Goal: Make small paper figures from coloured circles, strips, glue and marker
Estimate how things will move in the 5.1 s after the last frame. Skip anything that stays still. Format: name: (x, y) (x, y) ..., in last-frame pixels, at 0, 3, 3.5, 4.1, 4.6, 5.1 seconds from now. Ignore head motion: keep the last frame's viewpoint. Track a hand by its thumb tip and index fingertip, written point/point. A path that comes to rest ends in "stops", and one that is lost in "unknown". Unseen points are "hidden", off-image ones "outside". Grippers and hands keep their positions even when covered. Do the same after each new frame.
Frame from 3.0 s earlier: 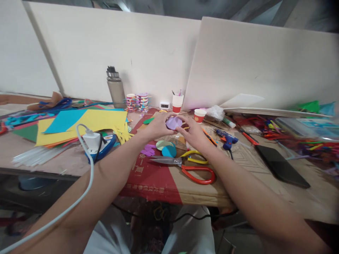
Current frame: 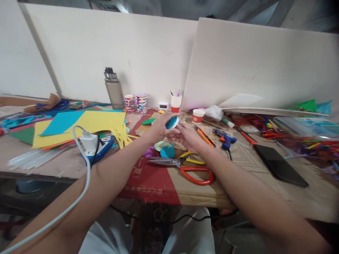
blue disc with white rim: (172, 123) (165, 123) (160, 121) (160, 135) stops
two-sided blue and pale green paper circle: hidden hidden (185, 124) (180, 135) stops
left hand: (182, 132)/(183, 116) (165, 113)/(170, 117) (166, 118)/(166, 117) (163, 133)/(161, 131) (143, 113)/(143, 114) (148, 126)/(149, 124)

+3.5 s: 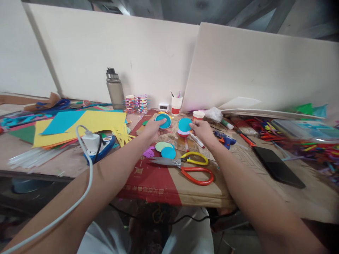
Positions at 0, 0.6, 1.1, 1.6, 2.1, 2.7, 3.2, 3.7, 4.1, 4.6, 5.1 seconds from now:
blue disc with white rim: (163, 121) (162, 135) stops
two-sided blue and pale green paper circle: (185, 125) (180, 136) (181, 133) (180, 135) (180, 133) (182, 123) (186, 119) (176, 122) (176, 119) hidden hidden
dark green paper circle: (146, 123) (146, 123) (146, 123) (150, 122) (150, 114) (173, 123) (181, 118) (176, 120) (174, 120) (178, 123) (178, 124)
left hand: (167, 119)/(167, 118) (164, 133)/(162, 131) (144, 114)/(144, 115) (149, 126)/(150, 125) (149, 115)/(147, 116) (174, 122)/(173, 123) (158, 121)/(162, 119) (173, 114)/(179, 125) (177, 118)/(176, 123) (181, 122)/(180, 128) (182, 122)/(180, 127)
right hand: (190, 125)/(189, 128) (184, 134)/(183, 133) (185, 131)/(184, 130) (184, 132)/(182, 132) (184, 130)/(183, 130) (184, 120)/(189, 123) (189, 118)/(192, 120) (183, 124)/(183, 127) (182, 124)/(184, 116) (182, 122)/(184, 127) (182, 122)/(184, 127)

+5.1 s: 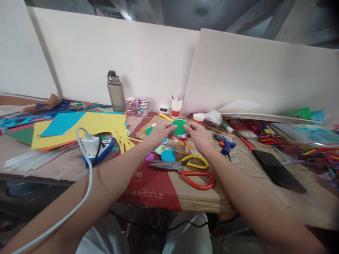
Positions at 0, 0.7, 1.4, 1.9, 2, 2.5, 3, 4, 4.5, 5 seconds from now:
two-sided blue and pale green paper circle: hidden hidden hidden (183, 126) (184, 124) (183, 124) (175, 127) (175, 124) stops
dark green paper circle: (179, 127) (178, 127) (180, 126) (175, 126) (172, 123) (176, 133) (169, 133) stops
blue hot glue gun: (226, 143) (226, 143) (226, 143) (226, 143) (226, 143) (226, 143) (226, 143) (226, 143) (228, 140) (229, 137)
left hand: (183, 126)/(181, 130) (182, 127)/(181, 129) (179, 125)/(180, 127) (179, 125)/(177, 128) (176, 122)/(175, 125) (180, 132)/(178, 126) (178, 129)/(178, 125) (177, 127)/(172, 132) (176, 127)/(172, 130) (173, 127)/(171, 130)
right hand: (183, 125)/(184, 130) (182, 125)/(184, 130) (183, 125)/(184, 129) (186, 122)/(187, 130) (188, 121)/(188, 128) (188, 122)/(188, 126) (186, 127)/(183, 128) (195, 121)/(193, 124) unknown

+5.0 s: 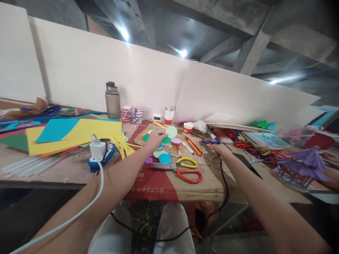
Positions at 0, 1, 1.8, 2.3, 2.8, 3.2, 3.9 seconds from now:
two-sided blue and pale green paper circle: (171, 132) (168, 129) (170, 131) (168, 129) (171, 132) (170, 130) (166, 126)
blue hot glue gun: (213, 143) (186, 127) (188, 129) (186, 130) (188, 129) (189, 128) (185, 131)
right hand: (207, 143)/(209, 144) (183, 135)/(182, 130) (184, 136)/(184, 131) (182, 138)/(182, 132) (184, 136)/(183, 131) (186, 135)/(185, 132) (182, 138)/(182, 134)

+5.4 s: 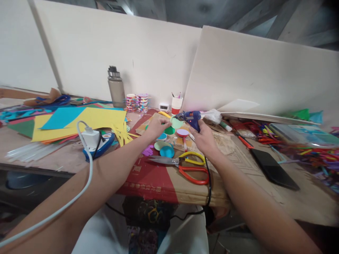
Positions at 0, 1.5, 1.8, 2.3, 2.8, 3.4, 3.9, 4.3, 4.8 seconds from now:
two-sided blue and pale green paper circle: (177, 123) (173, 118) (173, 117) (171, 114) (175, 120) (174, 118) (176, 120) (176, 121) (173, 117)

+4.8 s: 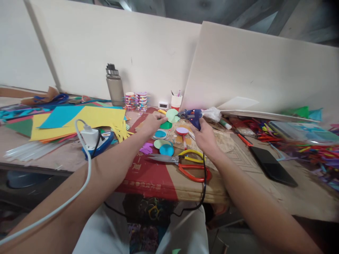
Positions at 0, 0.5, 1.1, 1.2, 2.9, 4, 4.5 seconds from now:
two-sided blue and pale green paper circle: (173, 116) (172, 115) (175, 118) (175, 119) hidden (183, 118) (182, 121)
dark green paper circle: (166, 126) (166, 126) (166, 126) (166, 126) (166, 126) (168, 121) (175, 121)
blue hot glue gun: (194, 116) (189, 118) (198, 115) (195, 115) (222, 136) stops
right hand: (191, 125)/(191, 123) (187, 128)/(187, 124) (193, 124)/(193, 122) (192, 124)/(191, 122) (222, 131)/(227, 133) (189, 121)/(188, 126) (186, 124)/(185, 128)

